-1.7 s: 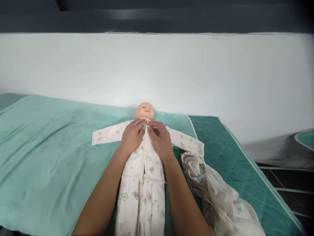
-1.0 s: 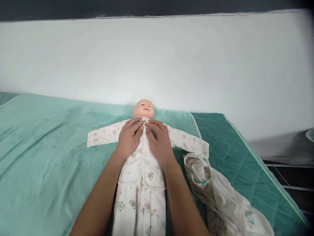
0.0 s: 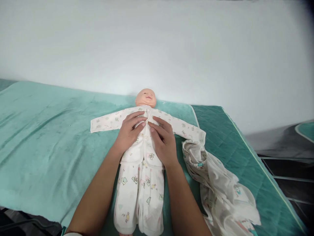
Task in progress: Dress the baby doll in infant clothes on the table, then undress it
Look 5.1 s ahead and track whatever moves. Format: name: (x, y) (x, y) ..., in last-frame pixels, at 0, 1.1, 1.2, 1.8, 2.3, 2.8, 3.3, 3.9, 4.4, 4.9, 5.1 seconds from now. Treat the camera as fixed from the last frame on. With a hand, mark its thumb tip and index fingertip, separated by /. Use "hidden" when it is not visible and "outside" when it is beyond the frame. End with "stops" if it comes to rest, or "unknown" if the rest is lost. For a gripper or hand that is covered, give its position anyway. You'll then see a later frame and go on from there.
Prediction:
white printed button-up baby jacket: (145, 136) (145, 136) (145, 136) (146, 137) (145, 136) (146, 136) (146, 135) (115, 132) (118, 141) stops
left hand: (144, 122)/(149, 120) (143, 123)/(149, 120) (143, 123)/(149, 119) (147, 130)/(146, 134) (145, 138)/(144, 141) (144, 137)/(143, 140) (147, 139)/(146, 136) (100, 111)/(100, 111) (124, 117)/(128, 110) (113, 118)/(121, 109) (119, 119)/(129, 112)
right hand: (153, 129)/(147, 123) (151, 130)/(145, 122) (150, 130)/(145, 121) (153, 130)/(152, 133) (149, 136)/(148, 137) (148, 138)/(148, 140) (145, 139)/(148, 139) (181, 125)/(184, 122) (161, 124)/(161, 116) (182, 127)/(184, 121) (168, 126)/(167, 116)

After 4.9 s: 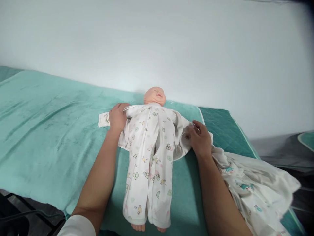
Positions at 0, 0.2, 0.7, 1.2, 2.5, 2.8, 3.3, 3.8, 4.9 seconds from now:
white printed button-up baby jacket: (124, 136) (125, 137) (123, 137) (124, 137) (127, 138) (126, 137) (180, 138) (174, 139) (175, 137)
left hand: (122, 113)/(130, 105) (128, 114)/(139, 109) (124, 115)/(132, 107) (124, 112)/(127, 106) (131, 115)/(131, 110) (125, 113)/(126, 109) (133, 113)/(139, 104) (182, 124)/(181, 123) (169, 114)/(175, 114)
right hand: (191, 128)/(193, 121) (178, 125)/(178, 115) (178, 111)/(173, 110) (131, 116)/(130, 116) (135, 112)/(133, 109) (171, 114)/(168, 108) (189, 124)/(186, 116) (187, 122)/(182, 121) (199, 122)/(199, 117)

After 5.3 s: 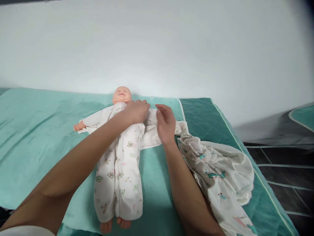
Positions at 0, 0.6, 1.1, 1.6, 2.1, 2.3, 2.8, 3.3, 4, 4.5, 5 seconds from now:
baby doll with white cloth body: (121, 128) (115, 132) stops
white baby pants with green and pink print: (119, 163) (118, 163) (117, 163) (116, 169) (119, 173) (120, 172) (120, 172) (123, 159) (123, 165) (119, 172) (114, 200)
left hand: (142, 115)/(145, 112) (125, 117)/(120, 115) (124, 117)/(120, 117) (122, 119)/(116, 125) (105, 137)/(100, 146) (109, 146)/(105, 147) (109, 140)/(104, 138) (111, 132)/(109, 132) (111, 146)/(108, 148) (107, 166)/(105, 165) (92, 229)/(84, 222)
right hand: (159, 112)/(156, 107) (121, 127)/(127, 111) (115, 127)/(122, 116) (126, 136)/(134, 140) (129, 137)/(141, 139) (131, 134)/(144, 140) (128, 165)/(132, 145) (131, 143)/(140, 144) (131, 155)/(138, 157) (120, 204)/(127, 165) (116, 213)/(126, 182)

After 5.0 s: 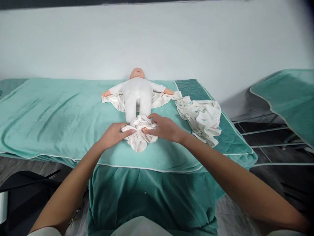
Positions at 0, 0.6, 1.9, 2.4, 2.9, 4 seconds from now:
baby doll with white cloth body: (138, 93) (138, 93) (138, 93) (138, 93) (138, 95) (86, 89)
white baby pants with green and pink print: (140, 132) (140, 120) (145, 111) (116, 108) (116, 127) (116, 127)
left hand: (135, 130)/(127, 135) (137, 111)/(127, 102) (136, 79)/(118, 84) unknown
right hand: (144, 132)/(147, 119) (145, 100)/(149, 112) (165, 79)/(169, 82) (99, 68)/(102, 76) (135, 80)/(143, 75) (115, 80)/(121, 86)

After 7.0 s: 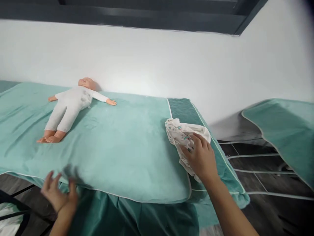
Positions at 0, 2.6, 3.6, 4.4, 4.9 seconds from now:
white baby pants with teal print: (184, 143) (139, 132) (169, 134) (167, 163) (199, 144)
plain-looking white baby shirt: (199, 132) (163, 134) (147, 130) (152, 130) (152, 134)
left hand: (75, 180)/(61, 168) (136, 121)/(135, 115) (142, 119)/(140, 118) (133, 117)/(131, 117) (133, 117)/(132, 116)
right hand: (180, 146)/(185, 136) (139, 126)/(145, 114) (182, 118)/(177, 110) (172, 162)/(171, 159) (208, 141)/(206, 133)

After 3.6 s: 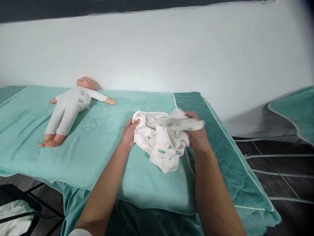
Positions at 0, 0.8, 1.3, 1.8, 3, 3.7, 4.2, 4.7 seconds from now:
white baby pants with teal print: (172, 139) (169, 174) (211, 150) (190, 160) (210, 143) (214, 160) stops
plain-looking white baby shirt: (148, 131) (153, 131) (154, 136) (154, 136) (155, 137) (154, 147) (129, 150) (128, 129)
left hand: (142, 120)/(140, 118) (132, 117)/(131, 117) (132, 118)/(132, 116) (132, 117)/(133, 115) (132, 118)/(134, 116) (158, 122)/(150, 117) (100, 99)/(104, 101) (85, 114)/(94, 107)
right hand: (188, 118)/(183, 108) (175, 172)/(174, 169) (223, 146)/(221, 136) (196, 154)/(192, 147) (209, 144)/(212, 139) (159, 132)/(151, 106) (120, 130)/(140, 125) (178, 117)/(168, 119)

